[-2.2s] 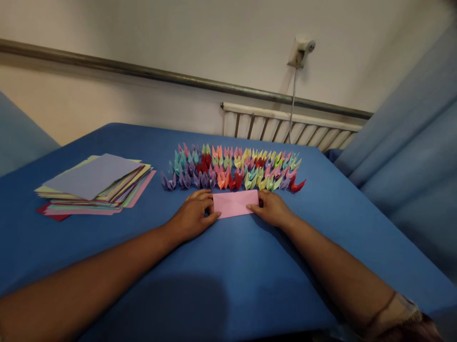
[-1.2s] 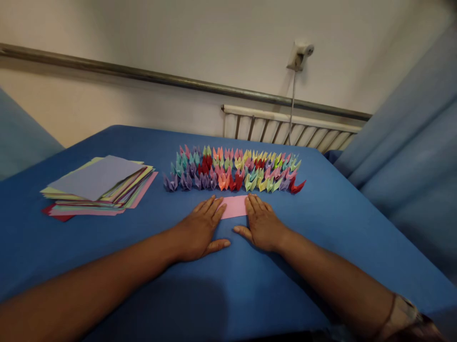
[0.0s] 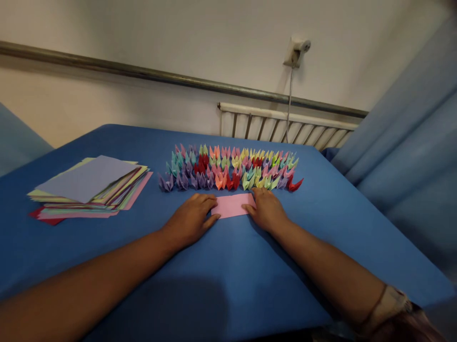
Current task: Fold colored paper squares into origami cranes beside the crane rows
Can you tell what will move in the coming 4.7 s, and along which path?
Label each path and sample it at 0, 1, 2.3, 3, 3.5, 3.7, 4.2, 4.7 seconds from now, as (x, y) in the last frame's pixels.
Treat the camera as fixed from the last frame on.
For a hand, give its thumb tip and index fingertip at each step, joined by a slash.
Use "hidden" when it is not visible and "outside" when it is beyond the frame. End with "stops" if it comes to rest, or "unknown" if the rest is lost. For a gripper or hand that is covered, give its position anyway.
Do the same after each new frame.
pink origami paper: (233, 206) (230, 206) (228, 198) (231, 199) (228, 197) stops
left hand: (220, 215)/(221, 205) (223, 213)/(220, 198) (217, 202)/(213, 180) (219, 204)/(215, 189) (215, 198)/(213, 204) stops
right hand: (245, 204)/(251, 191) (242, 208)/(245, 198) (244, 198)/(255, 178) (241, 202)/(244, 202) (241, 203)/(241, 205) (243, 200)/(242, 206) (244, 198)/(244, 209) (244, 198)/(245, 212)

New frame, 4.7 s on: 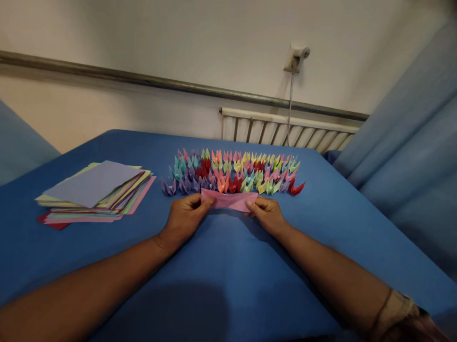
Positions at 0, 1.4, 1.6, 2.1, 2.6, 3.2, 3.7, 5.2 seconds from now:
pink origami paper: (229, 201) (238, 215) (238, 216) (237, 213) (232, 216) (232, 220) (235, 214) (236, 212)
left hand: (215, 200)/(214, 206) (230, 219)/(228, 214) (229, 219)/(225, 218) (227, 216)/(221, 217) (222, 207)/(221, 202) (223, 210)/(222, 205) (228, 236)/(237, 216) (229, 220)/(233, 208)
right hand: (246, 202)/(247, 216) (234, 222)/(230, 227) (234, 223)/(230, 229) (234, 235)/(231, 219) (236, 213)/(238, 218) (238, 214)/(239, 210) (243, 209)/(242, 203) (242, 215)/(240, 214)

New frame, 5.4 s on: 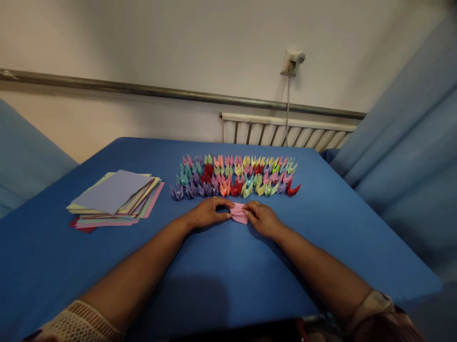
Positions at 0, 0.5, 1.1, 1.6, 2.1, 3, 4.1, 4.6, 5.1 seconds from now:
left hand: (231, 217)/(236, 209) (229, 219)/(235, 213) (232, 212)/(232, 213) (237, 226)/(244, 220) (241, 233)/(242, 224) (236, 223)/(233, 226) (237, 223)/(237, 224) (230, 215)/(227, 216) (237, 218)/(235, 218)
right hand: (244, 212)/(242, 213) (242, 224)/(241, 216) (244, 219)/(245, 221) (249, 215)/(244, 205) (250, 219)/(244, 220) (244, 217)/(245, 220) (244, 219)/(239, 212) (241, 226)/(237, 216) (244, 215)/(239, 215)

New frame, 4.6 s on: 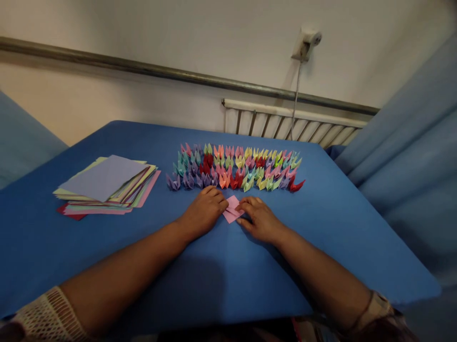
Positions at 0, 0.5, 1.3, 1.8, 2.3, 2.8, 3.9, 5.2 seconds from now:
left hand: (227, 209)/(225, 210) (235, 212)/(233, 212) (229, 212)/(230, 220) (225, 210)/(229, 216) (230, 219)/(228, 221) (226, 215)/(228, 215) (231, 241)/(234, 219) (230, 217)/(234, 199)
right hand: (239, 221)/(235, 211) (242, 210)/(237, 209) (244, 223)/(236, 210) (237, 222)/(233, 217) (238, 217)/(237, 218) (238, 213)/(239, 214) (239, 211)/(240, 210) (234, 214)/(238, 211)

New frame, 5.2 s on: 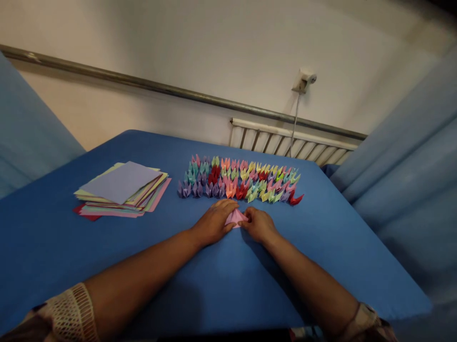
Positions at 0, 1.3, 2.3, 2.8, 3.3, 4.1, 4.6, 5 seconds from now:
pink origami paper: (236, 219) (236, 217) (243, 220) (243, 225) (240, 210) (237, 210) (238, 211) (236, 213)
left hand: (236, 224)/(241, 207) (241, 216)/(238, 215) (241, 215)/(239, 221) (243, 220)/(239, 225) (238, 211)/(236, 213) (238, 208)/(234, 211) (238, 210)/(237, 212) (238, 208)/(232, 215)
right hand: (240, 223)/(244, 220) (241, 212)/(245, 219) (246, 210)/(248, 216) (244, 209)/(247, 220) (243, 207)/(243, 215) (250, 202)/(243, 212) (244, 206)/(244, 215) (241, 209)/(240, 218)

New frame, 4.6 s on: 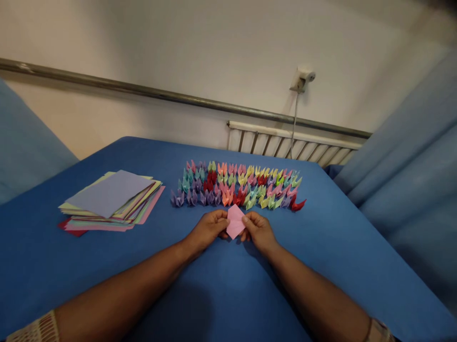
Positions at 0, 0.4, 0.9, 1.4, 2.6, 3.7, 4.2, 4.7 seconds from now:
pink origami paper: (236, 221) (233, 224) (236, 221) (236, 225) (239, 223) (237, 218) (237, 225) (243, 234)
left hand: (235, 221)/(234, 222) (235, 219)/(230, 226) (237, 226)/(234, 225) (239, 225)/(236, 226) (241, 228)/(237, 220) (238, 223)/(237, 221) (234, 221)/(235, 215) (243, 238)/(244, 226)

